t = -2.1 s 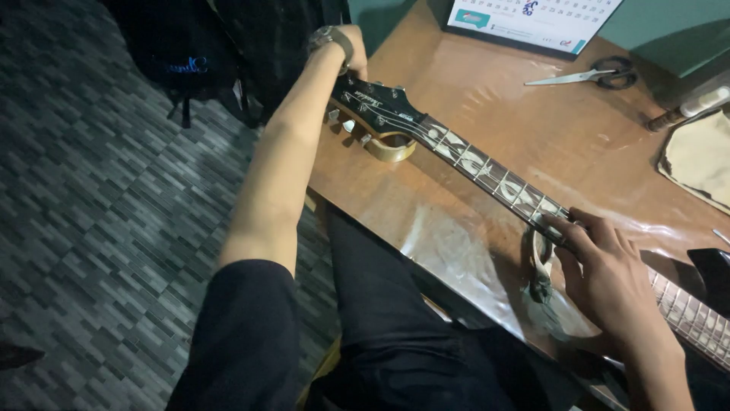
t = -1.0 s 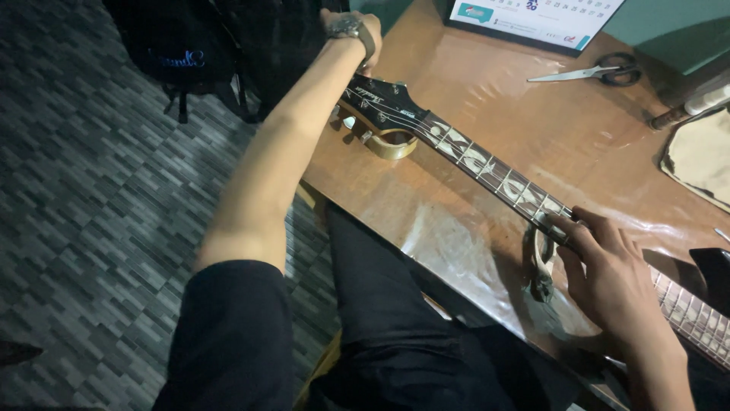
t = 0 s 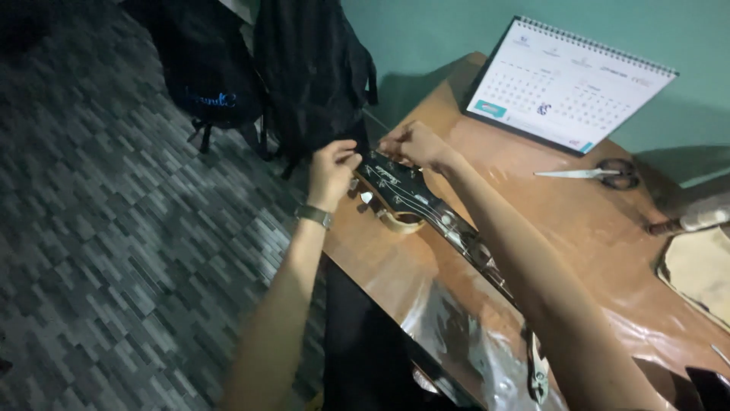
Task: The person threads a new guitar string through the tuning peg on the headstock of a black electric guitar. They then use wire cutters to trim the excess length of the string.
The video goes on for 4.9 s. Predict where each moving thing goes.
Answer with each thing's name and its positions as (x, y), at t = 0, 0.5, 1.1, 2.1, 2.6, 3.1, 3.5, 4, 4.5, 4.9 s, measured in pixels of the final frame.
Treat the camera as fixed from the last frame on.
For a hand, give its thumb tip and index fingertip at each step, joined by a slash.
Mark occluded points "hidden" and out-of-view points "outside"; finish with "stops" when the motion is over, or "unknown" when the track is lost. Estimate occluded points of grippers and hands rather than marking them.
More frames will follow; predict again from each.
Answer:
right hand: (382, 147)/(380, 151) (375, 147)/(374, 144) (375, 147)/(373, 144) (377, 147)/(378, 142) (376, 146)/(378, 148) (372, 145)/(382, 153) (374, 144)/(375, 145) (378, 148)/(374, 142) (375, 151)/(368, 142) (375, 144)/(364, 137)

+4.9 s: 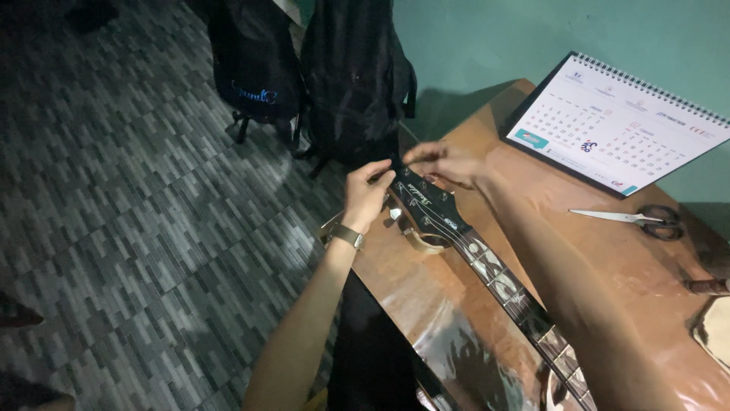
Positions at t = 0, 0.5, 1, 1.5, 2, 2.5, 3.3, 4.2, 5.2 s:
left hand: (393, 172)/(389, 159) (393, 172)/(389, 159) (394, 173)/(389, 159) (394, 172)/(390, 159) (395, 175)/(391, 160) (394, 172)/(390, 159) (394, 174)/(390, 161) (393, 173)/(390, 159) (419, 198)/(418, 181)
right hand: (412, 168)/(401, 159) (410, 174)/(400, 163) (409, 174)/(408, 172) (408, 166)/(422, 179) (401, 160)/(415, 175) (407, 164)/(414, 175) (403, 161)/(418, 179) (401, 164)/(411, 178) (415, 174)/(405, 154)

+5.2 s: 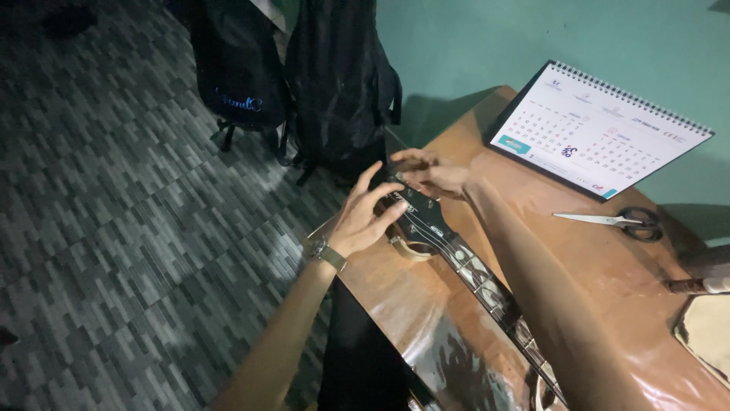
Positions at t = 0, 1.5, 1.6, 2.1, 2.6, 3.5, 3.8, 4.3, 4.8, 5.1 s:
thin metal guitar string: (405, 188) (404, 195) (405, 194) (405, 194) (405, 192) (410, 195) (415, 198) stops
chrome guitar tuning peg: (404, 168) (404, 175) (404, 175) (401, 172) (401, 176) (402, 178) (410, 181) hidden hidden hidden
left hand: (404, 206)/(403, 188) (409, 231)/(401, 189) (408, 231)/(401, 188) (409, 232)/(401, 188) (409, 226)/(402, 185) (396, 201)/(406, 187) (400, 208)/(417, 196) (408, 223)/(419, 205) (416, 226)/(420, 207) (416, 228)/(422, 201)
right hand: (400, 181)/(390, 161) (392, 174)/(396, 181) (390, 171)/(396, 181) (398, 181)/(389, 166) (410, 188)/(403, 179) (413, 194)/(406, 180) (406, 185)/(420, 198) (405, 193)/(399, 181) (417, 198)/(410, 188) (407, 189)/(412, 197)

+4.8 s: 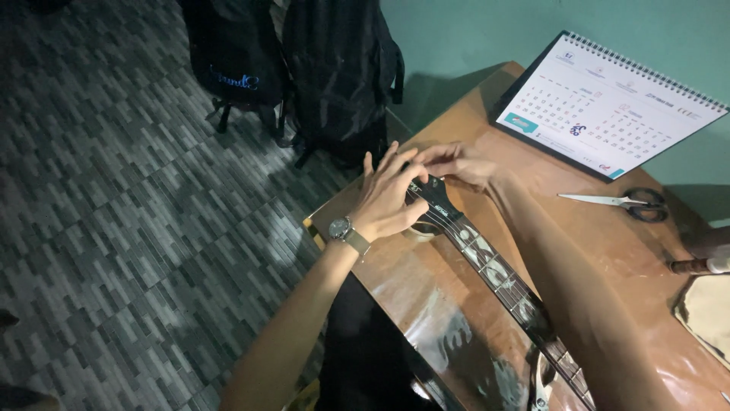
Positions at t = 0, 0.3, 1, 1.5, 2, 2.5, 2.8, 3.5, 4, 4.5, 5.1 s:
left hand: (421, 203)/(424, 184) (421, 206)/(427, 178) (412, 199)/(416, 157) (414, 200)/(417, 167) (415, 199)/(416, 168) (414, 198)/(416, 167) (414, 199)/(416, 167) (413, 198)/(414, 167) (412, 197)/(414, 167) (407, 187)/(416, 162) (424, 197)/(422, 181)
right hand: (422, 175)/(415, 165) (411, 166)/(416, 175) (406, 166)/(407, 168) (412, 166)/(415, 170) (418, 167)/(417, 164) (411, 165)/(418, 171) (416, 169)/(410, 159) (417, 173)/(409, 154) (413, 175)/(405, 161) (412, 172)/(409, 164) (422, 170)/(417, 172)

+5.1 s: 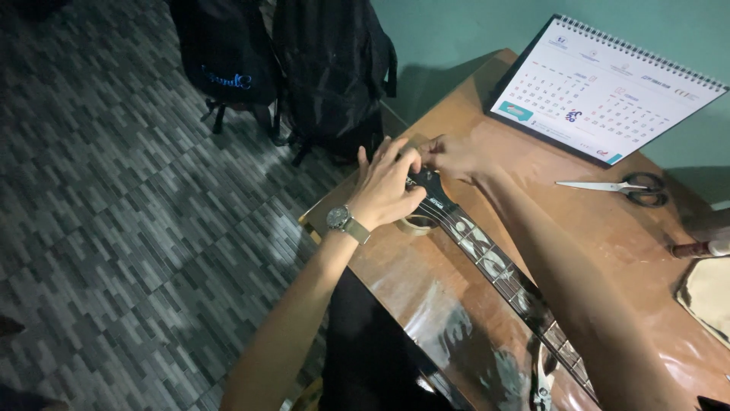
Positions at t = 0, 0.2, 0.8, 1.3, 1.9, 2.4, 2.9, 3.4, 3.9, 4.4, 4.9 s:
left hand: (418, 190)/(415, 174) (418, 192)/(417, 175) (404, 180)/(410, 157) (404, 184)/(408, 160) (416, 193)/(417, 175) (420, 195)/(415, 177) (421, 195)/(415, 176) (420, 196)/(416, 175) (415, 192)/(419, 153) (391, 169)/(408, 160) (392, 168)/(408, 162)
right hand: (416, 162)/(411, 165) (406, 167)/(398, 153) (403, 162)/(399, 157) (413, 156)/(412, 157) (413, 159)/(406, 160) (415, 164)/(411, 165) (409, 166)/(398, 157) (403, 163)/(402, 164) (410, 165)/(405, 156) (411, 162)/(403, 150) (402, 163)/(401, 164)

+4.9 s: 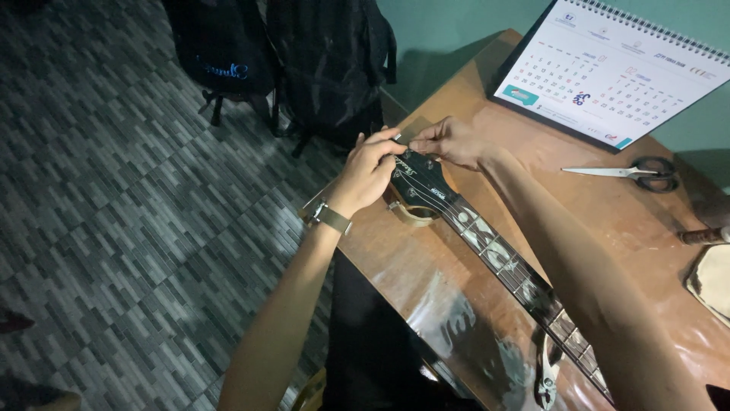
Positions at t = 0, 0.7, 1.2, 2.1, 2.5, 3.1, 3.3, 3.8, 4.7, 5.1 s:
thin metal guitar string: (409, 155) (425, 158) (434, 158) (444, 169) (447, 154) (429, 161) stops
left hand: (391, 157)/(408, 151) (412, 164)/(422, 158) (413, 171)/(434, 155) (443, 172)/(442, 170) (445, 152)/(446, 151) (423, 164)/(431, 160) (424, 163)/(431, 160) (426, 163)/(433, 161) stops
right hand: (402, 152)/(401, 154) (431, 161)/(428, 155) (427, 161)/(428, 165) (430, 153)/(433, 164) (426, 155)/(428, 167) (435, 159)/(430, 154) (428, 149)/(436, 166) (434, 154)/(435, 162) (414, 145)/(434, 169) (422, 160)/(429, 164)

